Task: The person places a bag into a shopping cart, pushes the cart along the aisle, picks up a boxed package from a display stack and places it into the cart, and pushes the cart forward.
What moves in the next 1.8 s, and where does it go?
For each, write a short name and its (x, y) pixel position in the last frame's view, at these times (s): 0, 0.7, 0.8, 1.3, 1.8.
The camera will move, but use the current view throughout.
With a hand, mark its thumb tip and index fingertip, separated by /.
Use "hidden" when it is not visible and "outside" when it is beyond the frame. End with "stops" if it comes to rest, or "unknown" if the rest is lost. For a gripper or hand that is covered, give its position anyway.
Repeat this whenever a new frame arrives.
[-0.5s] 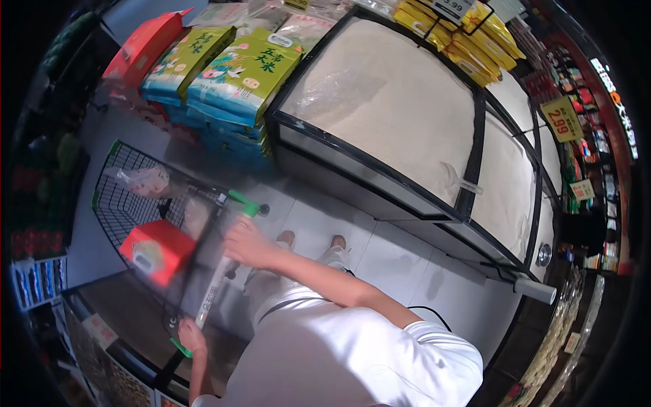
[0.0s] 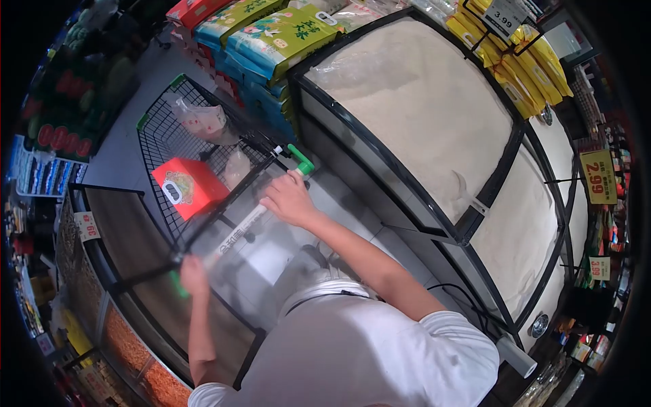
black wire shopping cart with green trim: (212, 177) (289, 273) (307, 278) (379, 283) (391, 286)
empty clear plastic bag: (239, 259) (323, 334) (337, 339) (381, 340) (401, 342)
left hand: (195, 256)/(194, 262) (285, 344)/(280, 346) (298, 350)/(294, 353) (352, 354)/(349, 359) (380, 360)/(378, 362)
right hand: (264, 203)/(270, 197) (376, 292)/(377, 288) (388, 300)/(389, 295) (434, 312)/(435, 307) (454, 317)/(454, 313)

